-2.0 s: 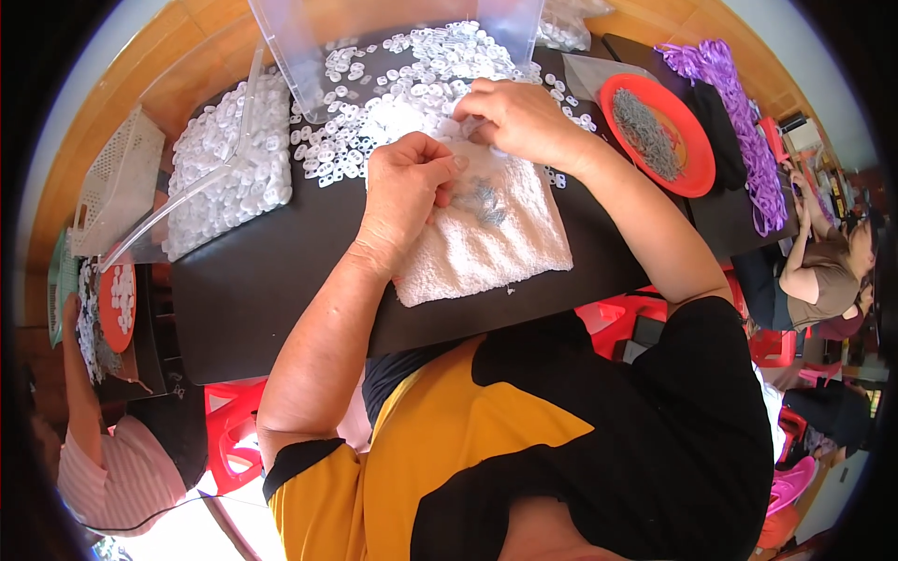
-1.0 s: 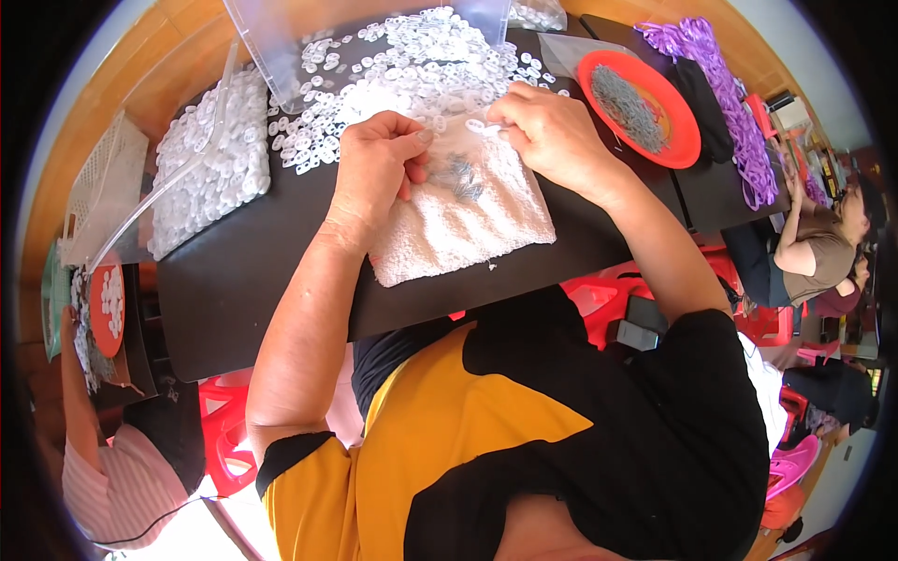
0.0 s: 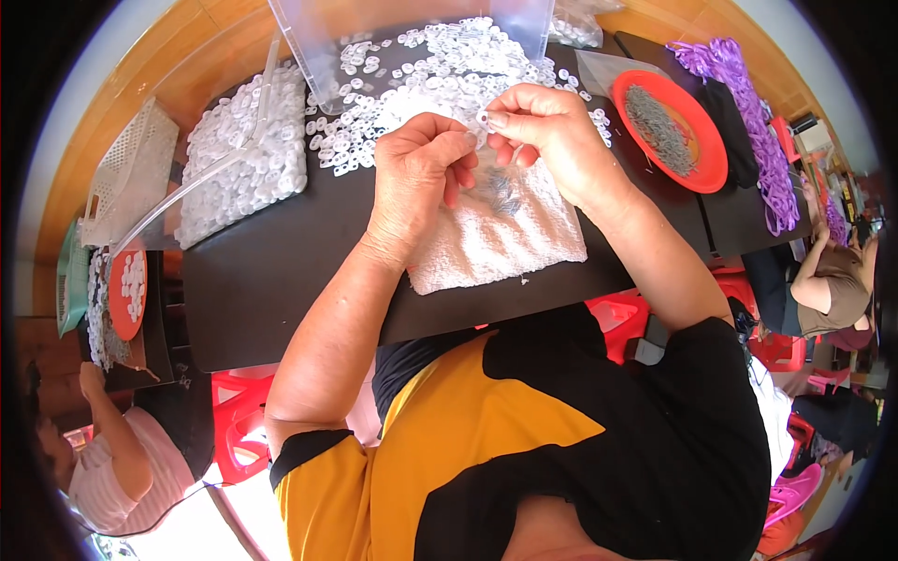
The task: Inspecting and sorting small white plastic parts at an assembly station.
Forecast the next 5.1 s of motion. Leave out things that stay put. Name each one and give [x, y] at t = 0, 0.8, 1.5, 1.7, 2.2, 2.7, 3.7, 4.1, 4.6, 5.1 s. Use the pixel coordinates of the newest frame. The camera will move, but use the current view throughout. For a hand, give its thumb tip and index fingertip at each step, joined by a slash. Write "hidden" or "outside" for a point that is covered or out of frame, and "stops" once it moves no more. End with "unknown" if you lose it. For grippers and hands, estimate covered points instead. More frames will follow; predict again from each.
white oval plastic part: [485, 121] [478, 134] [482, 124] [481, 127] [472, 134] [495, 117] [481, 131] [479, 132] [482, 121] [485, 124]
right hand: [495, 117]/[486, 121] [486, 130]/[483, 139] [491, 123]/[488, 133] [493, 126]/[490, 135] [484, 136]/[484, 143] [497, 116]/[494, 128] [490, 125]/[491, 134] [488, 129]/[488, 139] [491, 117]/[490, 130] [492, 121]/[495, 136]

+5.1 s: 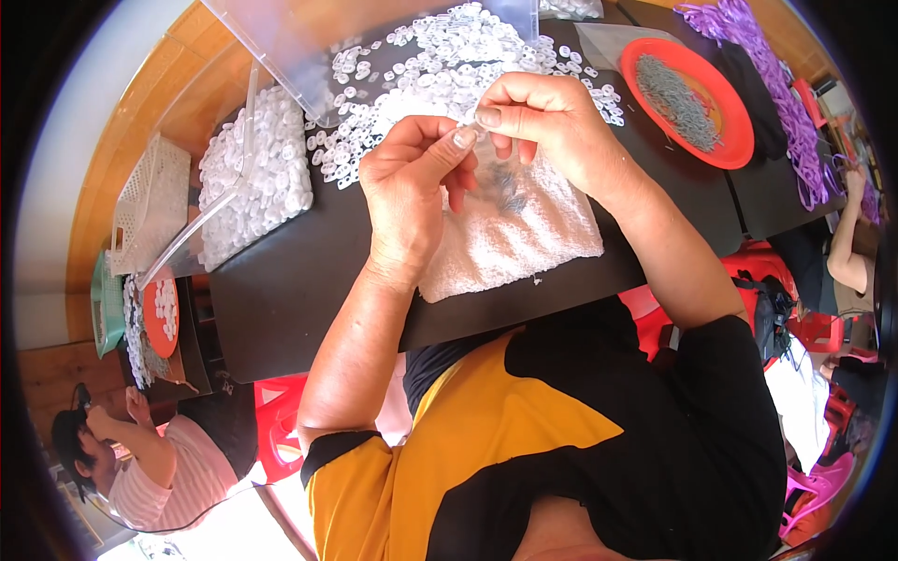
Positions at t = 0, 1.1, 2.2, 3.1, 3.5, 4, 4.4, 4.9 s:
white oval plastic part: [476, 121] [477, 145] [470, 160] [468, 157] [466, 153] [470, 134] [470, 135] [499, 113]
small white plastic insert: [467, 129] [481, 158] [475, 170] [473, 166] [471, 161] [464, 140] [463, 141] [445, 131]
left hand: [466, 129]/[462, 139] [504, 171]/[473, 137] [509, 179]/[479, 148] [492, 171]/[470, 144] [494, 168]/[473, 142] [460, 142]/[458, 139] [464, 144]/[470, 146] [437, 135]/[444, 140]
right hand: [482, 117]/[489, 132] [485, 137]/[493, 159] [480, 148]/[474, 166] [476, 145]/[477, 167] [477, 139]/[476, 162] [482, 133]/[485, 142] [480, 138]/[482, 137] [502, 109]/[501, 110]

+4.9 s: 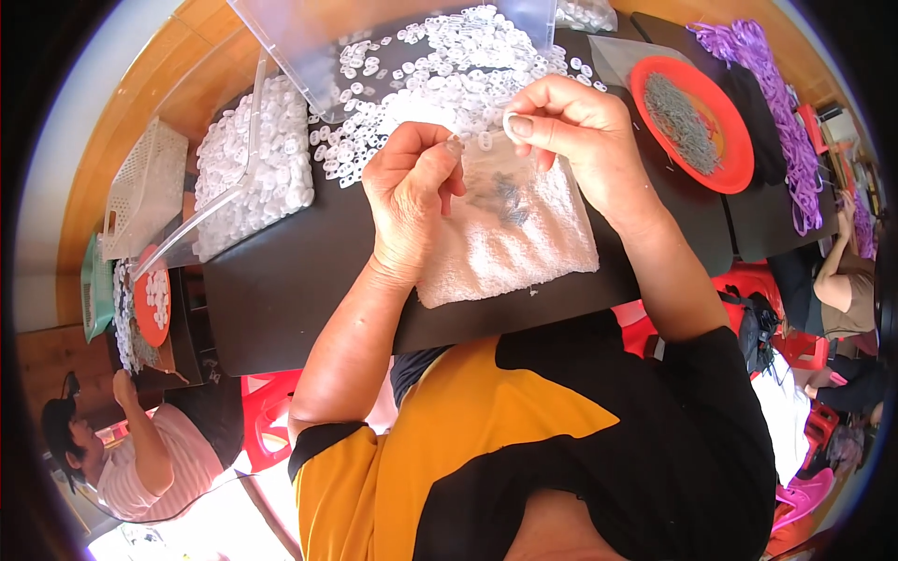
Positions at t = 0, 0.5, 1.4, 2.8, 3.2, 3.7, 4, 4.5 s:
white oval plastic part: [512, 126] hidden hidden [536, 162] stops
small white plastic insert: [456, 139] [462, 139] hidden [466, 140] [466, 139] [467, 143] [466, 139] [478, 142]
left hand: [448, 142]/[454, 148] [457, 147]/[461, 150] [439, 134]/[447, 139] [458, 146]/[463, 151] [459, 148]/[463, 151] [459, 146]/[465, 150] [455, 144]/[462, 149] [483, 150]/[474, 138]
right hand: [516, 123]/[514, 124] [520, 130]/[522, 130] [518, 144]/[506, 134] [491, 122]/[482, 119] [489, 127]/[475, 123] [485, 126]/[468, 124] [489, 125]/[474, 128] [496, 126]/[492, 140]

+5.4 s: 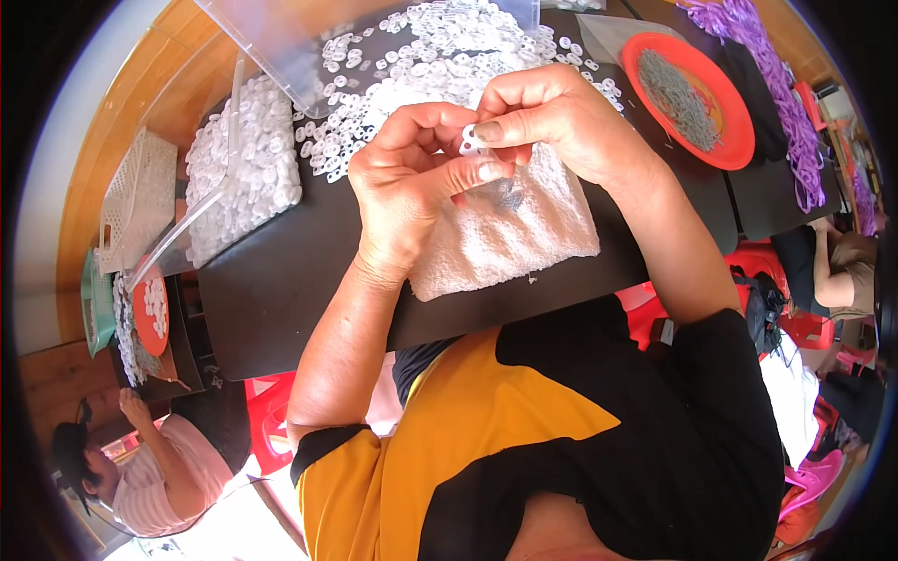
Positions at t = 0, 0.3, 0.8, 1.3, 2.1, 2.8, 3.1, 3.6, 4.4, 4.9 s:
small white plastic insert: [469, 146] [471, 152] [471, 165] [411, 137] hidden hidden hidden hidden hidden hidden
white oval plastic part: [471, 135] [470, 140] [468, 156] [417, 133] hidden hidden hidden hidden hidden hidden
left hand: [483, 157]/[465, 119] [492, 163]/[464, 125] [502, 186]/[465, 145] [422, 133]/[401, 122] [456, 124]/[448, 121] [458, 140]/[456, 138] [460, 142]/[457, 139] [468, 151]/[465, 142] stops
right hand: [479, 127]/[486, 141] [474, 131]/[487, 152] [472, 146]/[490, 169] [489, 112]/[490, 116] [505, 110]/[490, 105] [506, 109]/[499, 108] [507, 97]/[502, 93] [518, 103]/[505, 102] stops

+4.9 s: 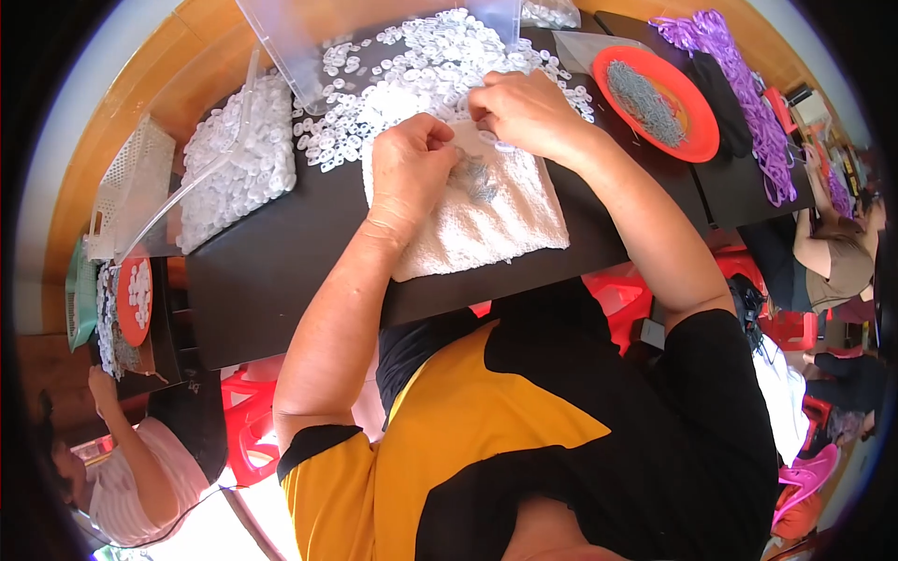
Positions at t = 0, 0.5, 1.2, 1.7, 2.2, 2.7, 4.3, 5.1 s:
white oval plastic part: [487, 136] [487, 136] [487, 136] [487, 136] [487, 136] [487, 136] [484, 133] [463, 125]
small white plastic insert: hidden hidden hidden hidden hidden [406, 73] hidden [465, 138]
left hand: [453, 152]/[448, 141] [452, 139]/[448, 134] [474, 145]/[478, 145] [444, 132]/[452, 142] [423, 120]/[423, 118] [416, 80]/[404, 77] [478, 141]/[470, 132] [467, 131]/[457, 125]
right hand: [499, 114]/[482, 111] [508, 156]/[511, 151] [507, 142]/[499, 133] [466, 135]/[467, 127] [473, 112]/[473, 107] [475, 100]/[479, 105] [469, 106]/[468, 111] [465, 116]/[464, 113]

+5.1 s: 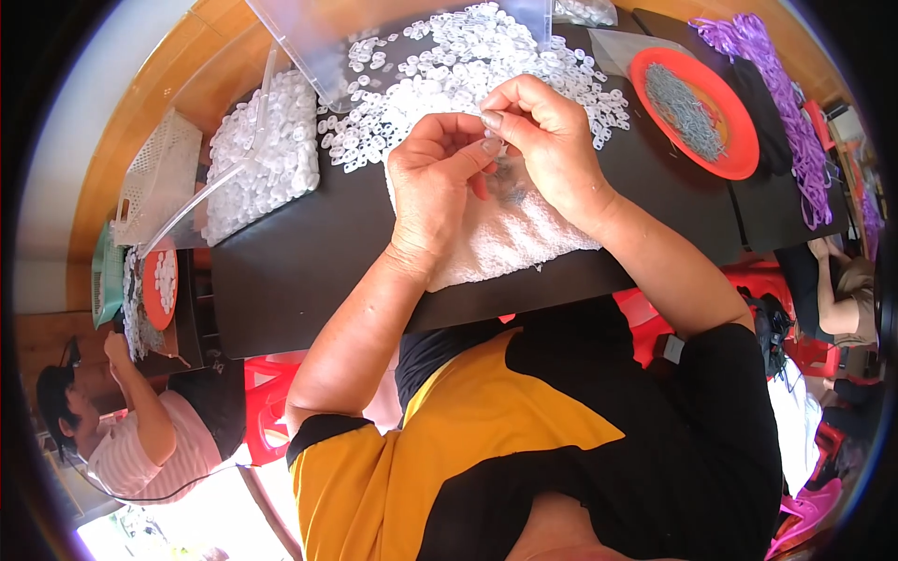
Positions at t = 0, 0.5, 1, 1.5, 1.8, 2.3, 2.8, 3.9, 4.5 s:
white oval plastic part: [490, 129] [479, 125] [480, 122] [480, 122] [473, 126] [479, 125] [474, 123] [476, 133] [476, 141]
small white plastic insert: [491, 143] [468, 120] [468, 123] [471, 127] [465, 130] [472, 128] [464, 126] [467, 136] [469, 145]
left hand: [493, 136]/[483, 129] [468, 128]/[464, 117] [465, 130]/[459, 121] [471, 133]/[465, 128] [467, 133]/[460, 132] [469, 134]/[468, 126] [466, 132]/[462, 127] [470, 137]/[469, 145] [470, 149]/[469, 154]
right hand: [491, 120]/[491, 116] [487, 129]/[482, 131] [491, 122]/[487, 121] [491, 125]/[491, 122] [491, 133]/[485, 129] [500, 125]/[491, 119] [493, 130]/[484, 121] [503, 142]/[491, 132] [498, 152]/[494, 142]

